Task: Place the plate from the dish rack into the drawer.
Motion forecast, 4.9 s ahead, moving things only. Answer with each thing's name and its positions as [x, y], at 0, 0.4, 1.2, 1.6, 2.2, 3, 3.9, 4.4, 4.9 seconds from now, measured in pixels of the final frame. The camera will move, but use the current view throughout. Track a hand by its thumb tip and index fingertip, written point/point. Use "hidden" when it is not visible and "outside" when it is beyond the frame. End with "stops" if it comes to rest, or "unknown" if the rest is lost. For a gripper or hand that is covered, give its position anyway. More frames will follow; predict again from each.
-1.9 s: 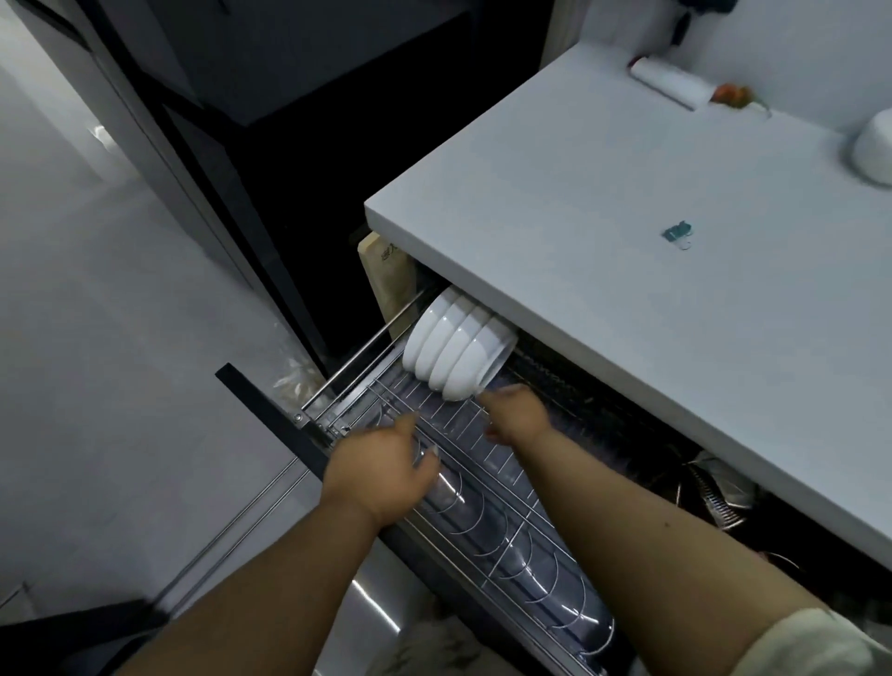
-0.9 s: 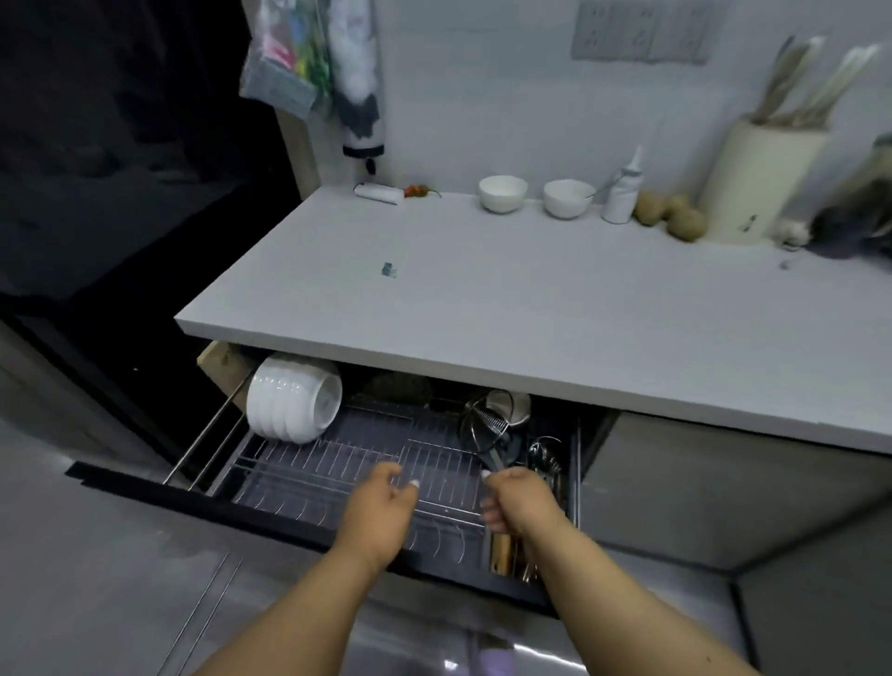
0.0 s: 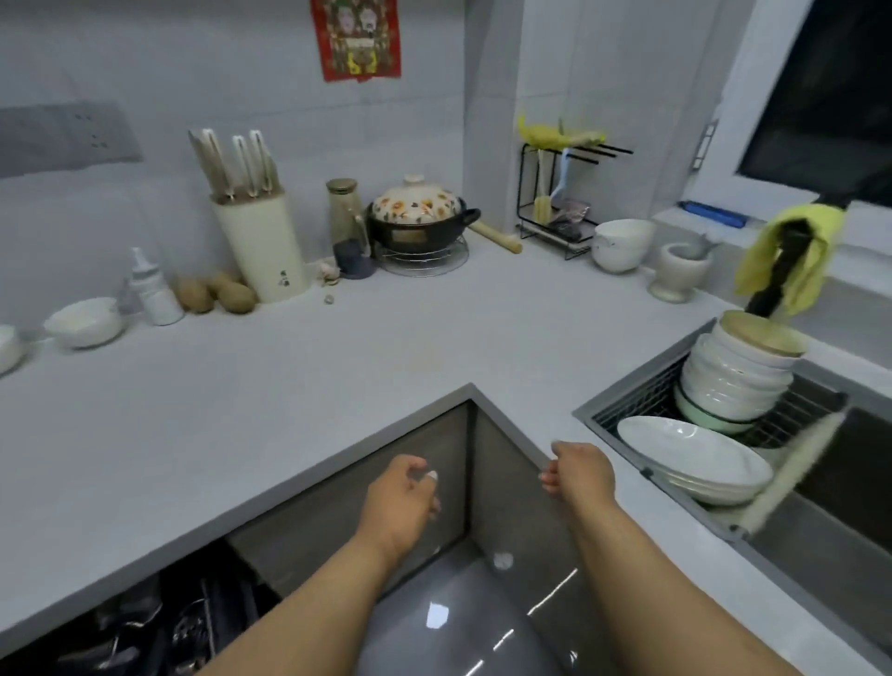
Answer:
white gold-rimmed plate: [693, 450] [693, 450] [693, 450] [693, 450] [689, 444] [671, 414] [316, 486] outside outside
left hand: [430, 475]/[430, 469] [569, 434]/[568, 431] [603, 429]/[609, 428] [605, 427]/[609, 427] [616, 423]/[622, 426] [627, 412]/[635, 423] [212, 542]/[226, 565] outside outside
right hand: [556, 450]/[547, 458] [725, 450]/[747, 463] [766, 465]/[769, 460] [768, 466]/[775, 461] [680, 485]/[678, 481] [697, 403]/[693, 404] [366, 410]/[344, 418] outside outside

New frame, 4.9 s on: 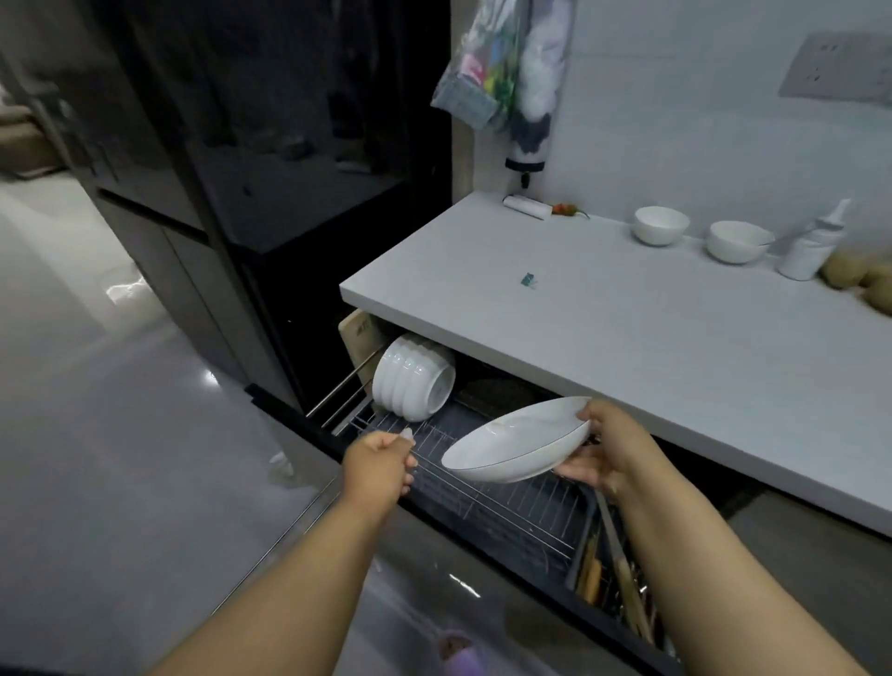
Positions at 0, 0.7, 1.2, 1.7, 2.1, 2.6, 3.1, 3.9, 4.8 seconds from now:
white gold-rimmed plate: [519, 440] [463, 405] [448, 395] [436, 400] [434, 398] [439, 394] [439, 394] [439, 394] hidden
left hand: [411, 433]/[412, 447] [382, 408]/[383, 421] [381, 413]/[379, 423] [380, 414]/[379, 424] [381, 412]/[379, 424] [374, 396]/[369, 419] [294, 456]/[288, 452] [678, 473]/[679, 471] outside
right hand: [573, 416]/[566, 420] [477, 394]/[480, 394] [455, 380]/[459, 383] [434, 366]/[439, 380] [424, 367]/[438, 379] [436, 416]/[456, 422] [450, 434]/[461, 442] [775, 509]/[793, 535] unknown

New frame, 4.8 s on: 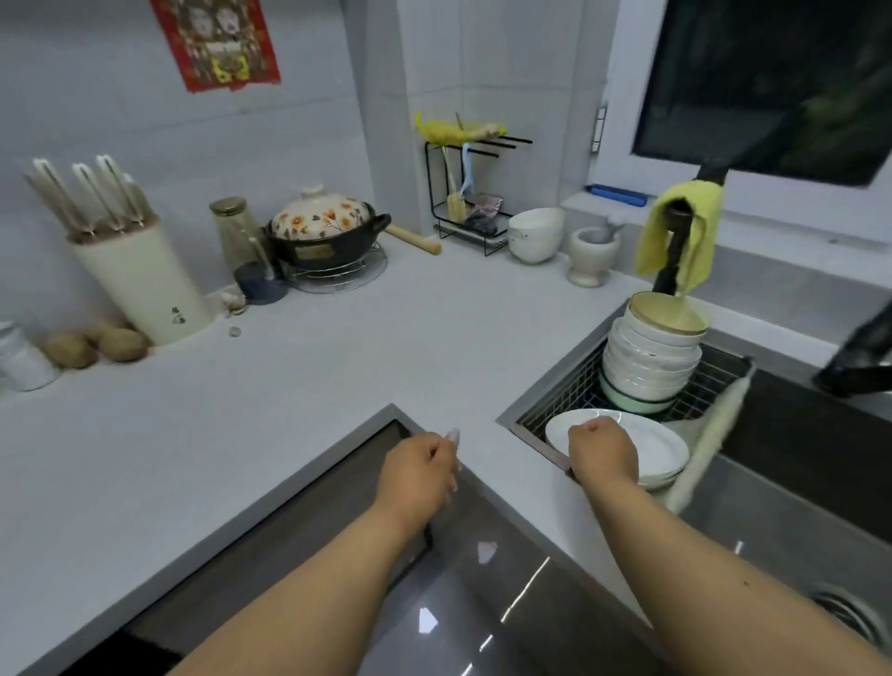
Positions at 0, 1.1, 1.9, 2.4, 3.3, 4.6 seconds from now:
white gold-rimmed plate: [627, 445] [615, 435] [604, 418] [579, 381] [307, 438] outside
left hand: [454, 429]/[454, 474] [547, 407]/[549, 441] [549, 409]/[550, 442] [514, 365]/[538, 402] [215, 466]/[249, 451] unknown
right hand: [583, 434]/[575, 439] [608, 469]/[605, 472] [625, 417]/[624, 424] [606, 358]/[605, 365] [373, 388]/[365, 392] outside

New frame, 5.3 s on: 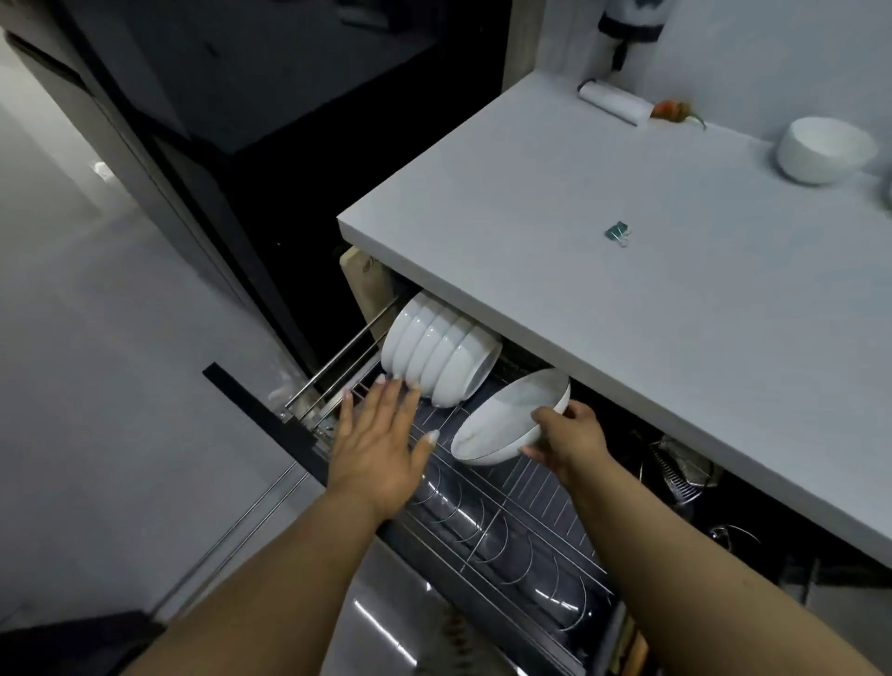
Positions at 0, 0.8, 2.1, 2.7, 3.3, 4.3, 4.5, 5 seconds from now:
white gold-rimmed plate: [510, 417] [477, 389] [480, 377] stops
left hand: [433, 427]/[412, 373] [426, 440]/[403, 399] [432, 452]/[419, 418] [623, 599]/[601, 525] outside unknown
right hand: [534, 415]/[546, 405] [481, 358]/[484, 374] [496, 446]/[509, 462] [656, 568]/[685, 629] outside unknown

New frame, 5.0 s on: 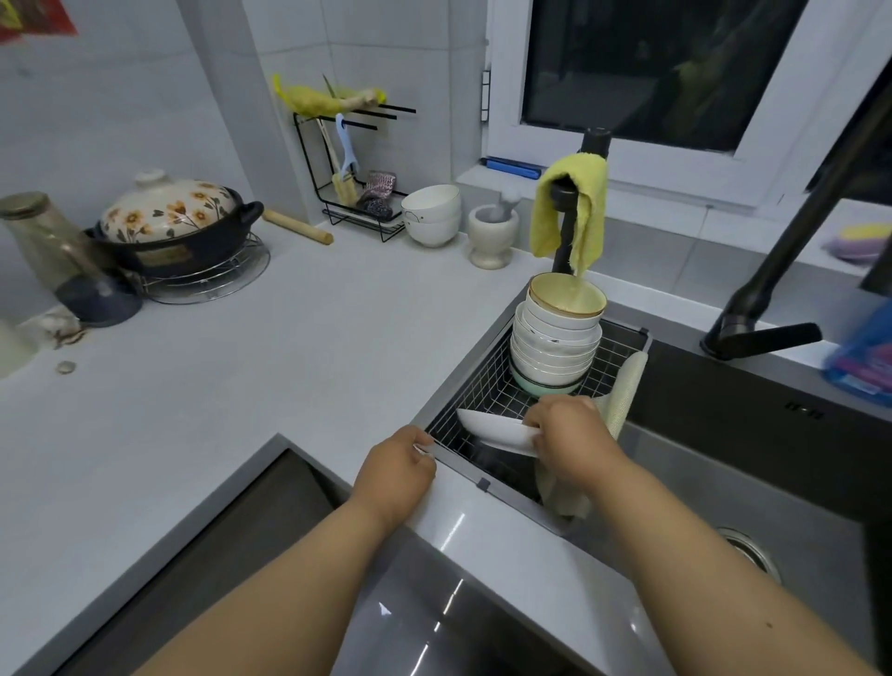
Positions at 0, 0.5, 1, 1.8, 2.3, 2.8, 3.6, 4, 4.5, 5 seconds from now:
white gold-rimmed plate: [505, 431] [392, 430] [109, 600] hidden hidden outside outside outside outside outside
left hand: [419, 456]/[434, 446] [355, 437]/[372, 448] outside unknown
right hand: [540, 431]/[524, 429] [434, 438]/[409, 445] [140, 499]/[212, 444] unknown

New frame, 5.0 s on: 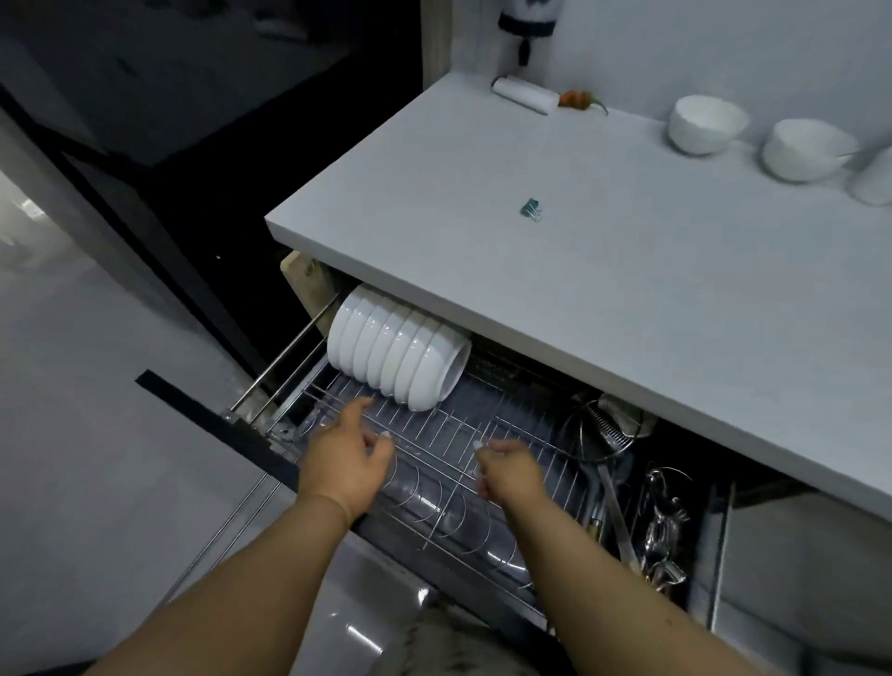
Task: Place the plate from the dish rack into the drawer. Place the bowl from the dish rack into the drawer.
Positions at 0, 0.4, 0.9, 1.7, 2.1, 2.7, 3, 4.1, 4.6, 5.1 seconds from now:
pale yellow patterned bowl: hidden hidden hidden hidden hidden hidden hidden [847, 604] [440, 490] [353, 407]
left hand: [387, 429]/[371, 394] [492, 497]/[477, 442] outside unknown
right hand: [472, 447]/[481, 450] [569, 486]/[571, 500] outside unknown

